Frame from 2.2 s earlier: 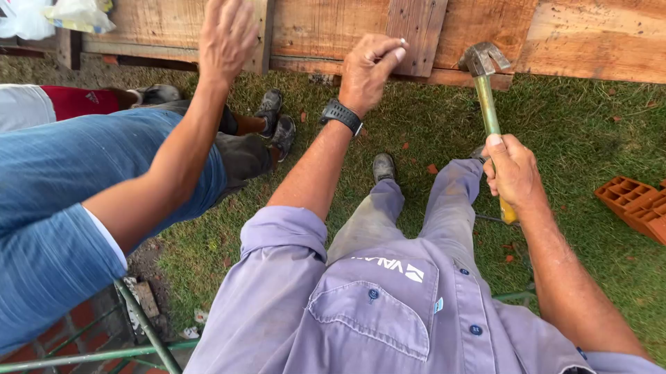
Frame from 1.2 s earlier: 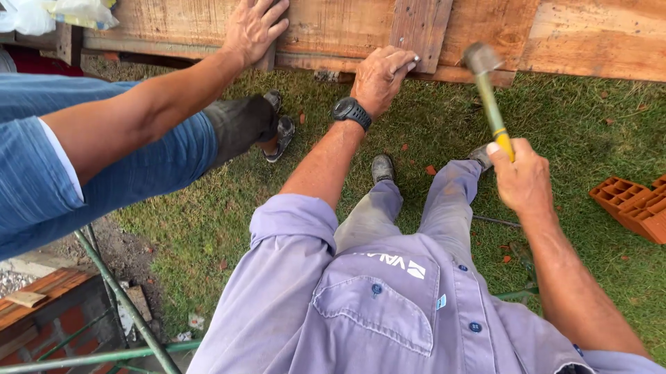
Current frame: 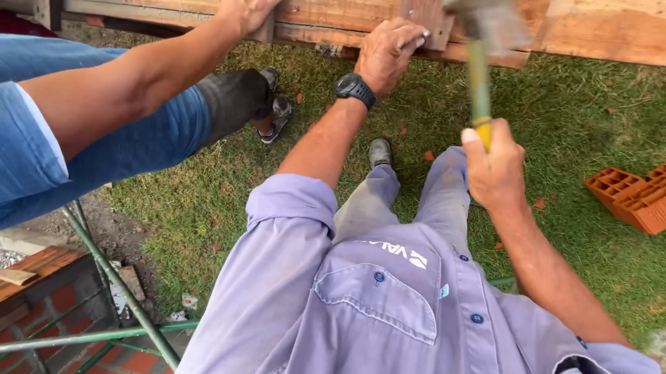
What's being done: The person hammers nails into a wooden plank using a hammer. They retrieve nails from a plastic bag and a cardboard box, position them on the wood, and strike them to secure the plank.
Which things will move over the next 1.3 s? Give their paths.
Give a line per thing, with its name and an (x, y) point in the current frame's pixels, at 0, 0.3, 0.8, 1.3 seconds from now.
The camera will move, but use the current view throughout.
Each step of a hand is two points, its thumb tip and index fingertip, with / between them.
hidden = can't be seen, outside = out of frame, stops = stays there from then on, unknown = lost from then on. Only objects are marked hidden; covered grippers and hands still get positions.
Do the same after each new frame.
claw hammer with yellow-green handle: (480, 91) (480, 95) (495, 96) (533, 94)
left hand: (420, 37)/(425, 35) (400, 38)/(409, 12) (415, 68)/outside (394, 56)/outside
right hand: (470, 131)/(480, 140) (481, 141)/(491, 149) (487, 145)/(485, 153) (503, 151)/(497, 150)

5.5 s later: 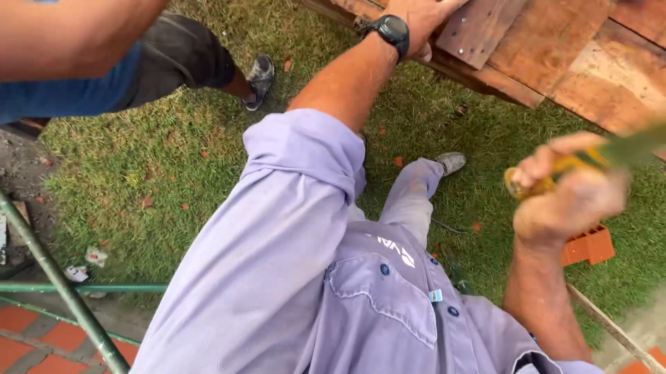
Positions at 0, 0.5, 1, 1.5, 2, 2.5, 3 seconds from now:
claw hammer with yellow-green handle: (619, 152) (462, 112) (472, 111) (483, 108) (486, 111) (486, 109) (490, 93)
right hand: (569, 164)/(551, 144) (470, 147)/(469, 158) (477, 143)/(472, 153) (474, 138)/(466, 155) (481, 137)/(472, 155) (480, 138)/(471, 159) (488, 120)/(479, 135)

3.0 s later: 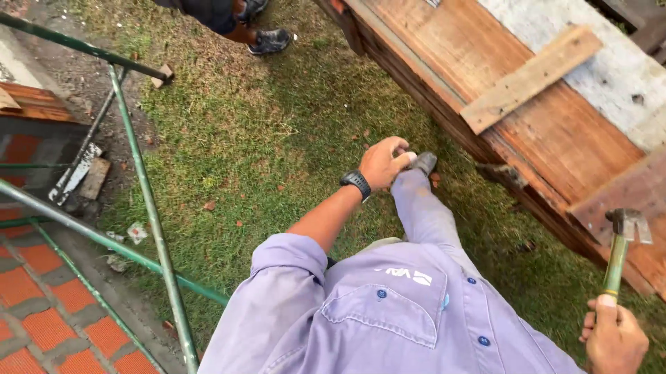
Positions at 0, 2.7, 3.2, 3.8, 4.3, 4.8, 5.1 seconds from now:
claw hammer with yellow-green handle: (614, 275) hidden hidden (546, 181) (510, 78) stops
bunch of steel nails: hidden (435, 29) (436, 14) outside outside outside outside
left hand: (414, 156)/(408, 150) (433, 8)/(439, 15) (429, 9)/(427, 8) outside outside outside outside

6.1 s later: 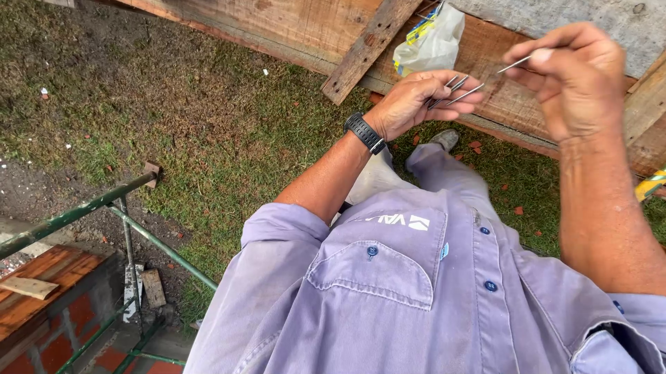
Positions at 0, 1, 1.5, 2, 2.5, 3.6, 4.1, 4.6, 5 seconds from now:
white and yellow plastic bag: (430, 44) (439, 48) (450, 54) (467, 56) (466, 53) (363, 9) outside outside outside
bunch of steel nails: (455, 90) (411, 29) (429, 27) (451, 24) (432, 50) outside hidden hidden hidden
left hand: (449, 95)/(475, 84) (416, 32)/(418, 19) (416, 16)/(413, 21) (476, 31)/(472, 36) (453, 52)/(447, 58) outside outside (263, 20)/(270, 15) (374, 54)/(384, 64)
right hand: (530, 60)/(542, 49) (453, 57)/(456, 52) (473, 66)/(470, 59) (487, 65)/(485, 57) (488, 62)/(481, 47) (382, 23)/(386, 6) outside (341, 35)/(340, 28) (382, 40)/(384, 28)

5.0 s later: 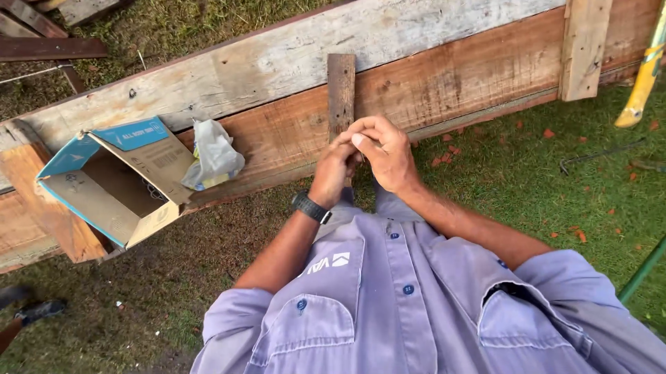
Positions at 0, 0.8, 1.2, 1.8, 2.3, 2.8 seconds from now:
dark narrow wooden slat: (341, 109) (342, 115) (238, 127) (246, 120) stops
light wide wooden slat: (586, 36) (586, 36) (564, 65) (365, 77) (349, 74) (383, 77)
left hand: (354, 141)/(365, 141) (360, 123)/(320, 121) (256, 120)/(239, 139) (327, 129)/(318, 134) (355, 91)/(336, 78) (376, 109)/(365, 96)
right hand: (357, 136)/(352, 127) (568, 40)/(556, 41) (547, 74)/(551, 79) (371, 129)/(392, 112) (368, 117)/(375, 105) (397, 112)/(401, 100)

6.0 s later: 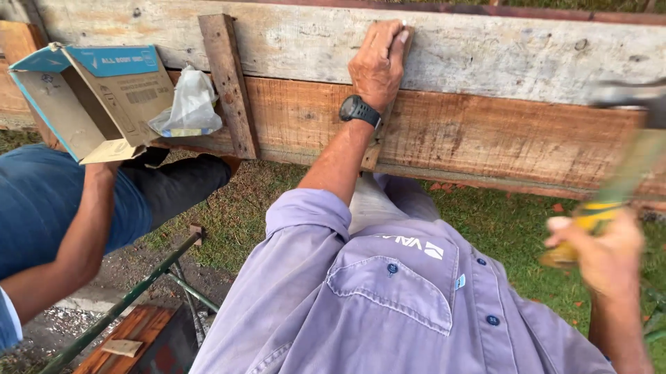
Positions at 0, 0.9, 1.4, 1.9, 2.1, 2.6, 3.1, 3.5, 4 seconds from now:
claw hammer with yellow-green handle: (624, 177) (491, 61) (507, 48) (490, 102) (492, 110) (486, 107) (490, 89) (493, 32) (651, 52)
light wide wooden slat: (375, 145) (374, 149) (374, 149) (381, 93) (381, 88) (384, 86) (385, 82) stops
left hand: (403, 30)/(403, 24) (407, 25)/(406, 20) (406, 29)/(405, 20) (393, 55)/(369, 39) (399, 118)/(353, 103) (397, 131)/(369, 77) (399, 127)/(377, 73) stops
right hand: (565, 216)/(589, 215) (481, 123)/(496, 121) (481, 109)/(496, 113) (485, 146)/(497, 151) (484, 155)/(494, 162) (481, 152)/(492, 157) (491, 135)/(496, 139) (483, 101)/(490, 103) (568, 101)/(550, 112)

